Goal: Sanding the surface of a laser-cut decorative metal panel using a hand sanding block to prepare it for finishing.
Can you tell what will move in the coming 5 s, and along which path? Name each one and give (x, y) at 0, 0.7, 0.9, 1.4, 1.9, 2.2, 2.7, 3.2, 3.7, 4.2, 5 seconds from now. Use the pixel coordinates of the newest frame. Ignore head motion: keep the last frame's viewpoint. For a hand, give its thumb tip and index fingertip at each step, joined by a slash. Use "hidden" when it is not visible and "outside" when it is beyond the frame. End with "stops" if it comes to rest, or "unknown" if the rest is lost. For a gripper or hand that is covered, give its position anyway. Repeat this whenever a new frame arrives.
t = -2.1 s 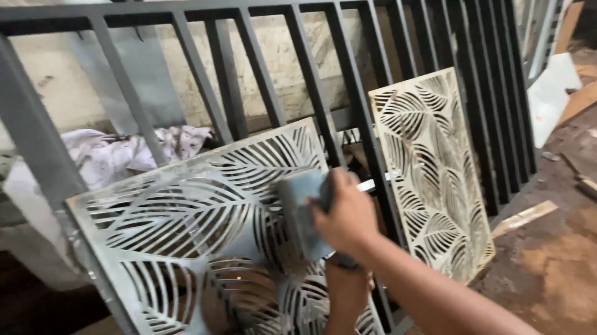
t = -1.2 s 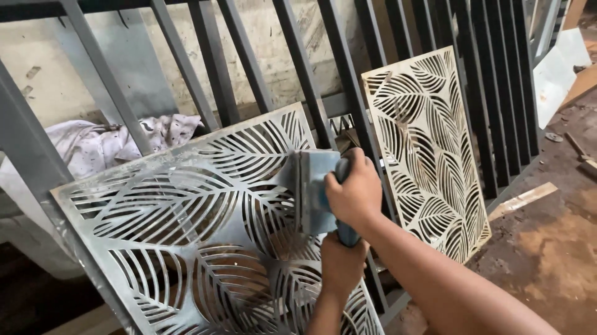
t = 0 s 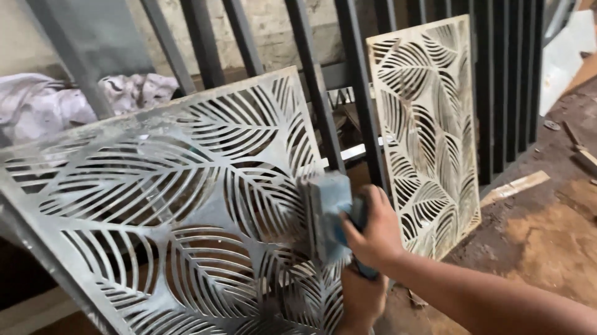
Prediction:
blue electric hand sander: (336, 220) (346, 235) (341, 222) (325, 156) (346, 210) (336, 185) (333, 178) (335, 181) (338, 183) (342, 194) (353, 228)
left hand: (374, 254)/(375, 266) (397, 273)/(382, 270) (391, 258)/(381, 257) (377, 198)/(373, 207) (398, 220)/(394, 226) (390, 216)/(389, 222) (385, 225)/(386, 233) (390, 217)/(395, 229) (390, 226)/(395, 237) (398, 231)/(398, 236) (393, 215)/(393, 223)
right hand: (340, 216)/(355, 193) (356, 230)/(364, 213) (352, 218)/(360, 198) (333, 143)/(345, 118) (355, 199)/(361, 176) (342, 168)/(354, 146) (341, 171)/(353, 150) (344, 169)/(354, 148) (346, 174)/(357, 152) (348, 181)/(358, 164) (362, 217)/(367, 198)

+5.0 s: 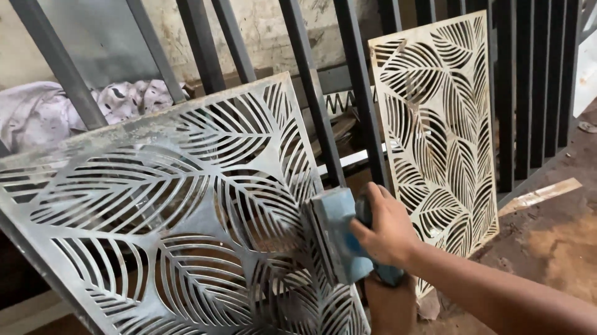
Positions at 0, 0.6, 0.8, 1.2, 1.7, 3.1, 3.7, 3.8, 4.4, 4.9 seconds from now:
blue electric hand sander: (347, 237) (318, 152) (328, 178) (344, 229) (322, 151) (325, 175) (328, 207) (318, 183) (329, 229) (331, 241)
left hand: (389, 225)/(389, 233) (374, 200)/(381, 210) (383, 215)/(387, 226) (389, 262)/(388, 262) (376, 190)/(380, 199) (381, 222)/(379, 228) (375, 231)/(376, 237) (372, 229)/(373, 236) (376, 280)/(369, 283) (383, 296)/(371, 300)
right hand: (356, 227)/(362, 206) (327, 139)/(338, 113) (336, 168)/(347, 142) (353, 219)/(363, 197) (332, 132)/(340, 108) (332, 164)/(346, 145) (332, 206)/(346, 183) (323, 179)/(336, 154) (331, 226)/(347, 207) (330, 241)/(340, 224)

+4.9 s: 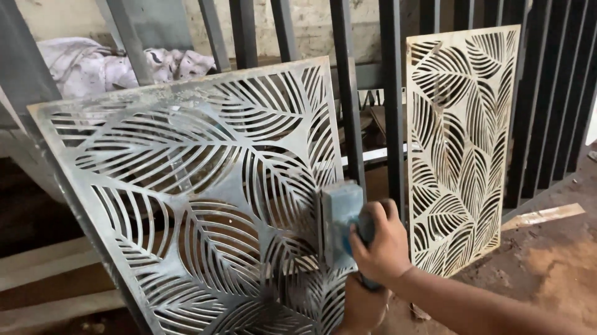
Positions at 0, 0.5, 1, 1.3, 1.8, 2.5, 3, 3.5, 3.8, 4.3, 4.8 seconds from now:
blue electric hand sander: (348, 228) (345, 211) (352, 240) (340, 214) (353, 238) (353, 189) (333, 244) (357, 209) (350, 206) (258, 235) (221, 250)
left hand: (390, 286)/(377, 290) (386, 265)/(380, 279) (391, 296)/(384, 301) (383, 273)/(374, 283) (395, 282)/(390, 291) (396, 247)/(385, 261) (391, 286)/(384, 300) (405, 256)/(396, 264) (391, 260)/(386, 272) (334, 275)/(327, 283) (303, 284)/(293, 301)
right hand: (351, 226)/(363, 211) (344, 208)/(355, 192) (347, 242)/(353, 228) (334, 215)/(337, 203) (345, 243)/(356, 232) (343, 186)/(355, 174) (327, 248)/(340, 243) (362, 204)/(370, 202) (354, 198)/(361, 198) (243, 245)/(246, 240) (180, 287)/(192, 251)

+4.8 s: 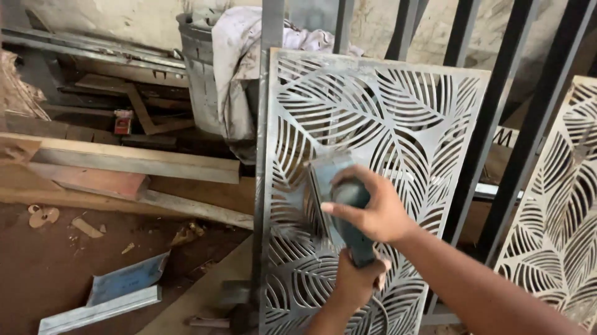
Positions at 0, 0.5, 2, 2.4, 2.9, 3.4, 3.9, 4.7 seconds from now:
blue electric hand sander: (341, 203) (311, 221) (295, 219) (326, 229) (317, 213) (308, 202) (320, 216) (306, 215)
left hand: (389, 263)/(376, 273) (360, 287)/(353, 278) (349, 281)/(339, 269) (365, 295)/(354, 278) (365, 279)/(352, 266) (357, 265)/(350, 261) (366, 286)/(358, 293) (360, 275)/(347, 256)
right hand: (327, 210)/(334, 190) (289, 236)/(302, 223) (273, 226)/(290, 217) (304, 229)/(318, 228) (298, 219)/(310, 214) (285, 203)/(302, 196) (299, 218)/(314, 215) (281, 217)/(295, 211)

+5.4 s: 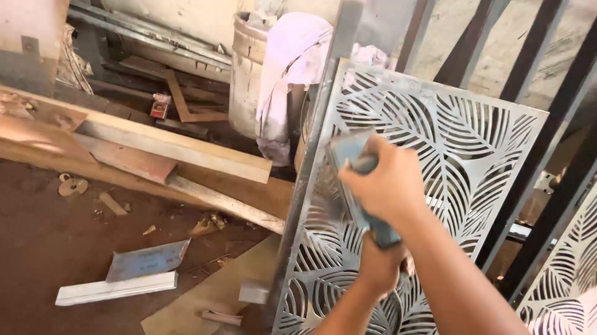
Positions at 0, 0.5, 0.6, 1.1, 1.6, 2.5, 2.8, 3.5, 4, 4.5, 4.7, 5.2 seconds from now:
blue electric hand sander: (363, 183) (368, 197) (379, 179) (333, 209) (349, 179) (332, 189) (330, 232) (378, 115) (369, 109) (431, 140) (445, 152) (372, 149)
left hand: (406, 256)/(404, 266) (414, 262)/(404, 274) (423, 243)/(409, 255) (407, 272)/(394, 270) (410, 244)/(394, 238) (414, 246)/(393, 232) unknown
right hand: (345, 170)/(360, 166) (360, 185)/(371, 183) (372, 158)/(385, 159) (321, 219)/(331, 212) (332, 183)/(349, 173) (320, 198)/(324, 186) (318, 255)/(325, 241) (363, 85)/(384, 82) (360, 60)/(382, 62) (450, 103)/(458, 112) (471, 120)/(479, 135) (359, 122)/(376, 126)

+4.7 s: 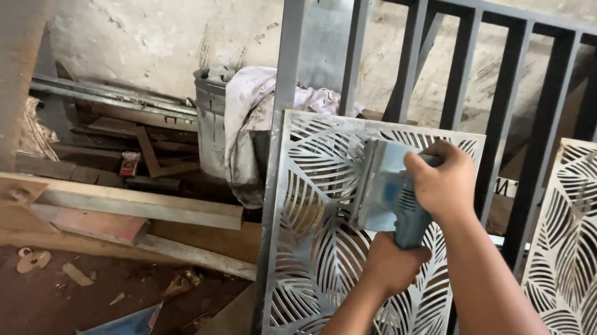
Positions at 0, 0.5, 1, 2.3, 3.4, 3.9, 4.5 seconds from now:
blue electric hand sander: (395, 189) (326, 194) (315, 161) (309, 193) (314, 192) (315, 237) (308, 224)
left hand: (424, 254)/(416, 259) (376, 254)/(372, 268) (365, 217)/(362, 228) (369, 250)/(363, 262) (373, 252)/(372, 263) (386, 279)/(369, 283) (382, 273)/(378, 285)
right hand: (412, 157)/(422, 170) (307, 171)/(324, 173) (299, 128)/(319, 121) (288, 162)/(306, 163) (299, 168)/(312, 169) (280, 224)/(299, 218) (284, 207)/(298, 200)

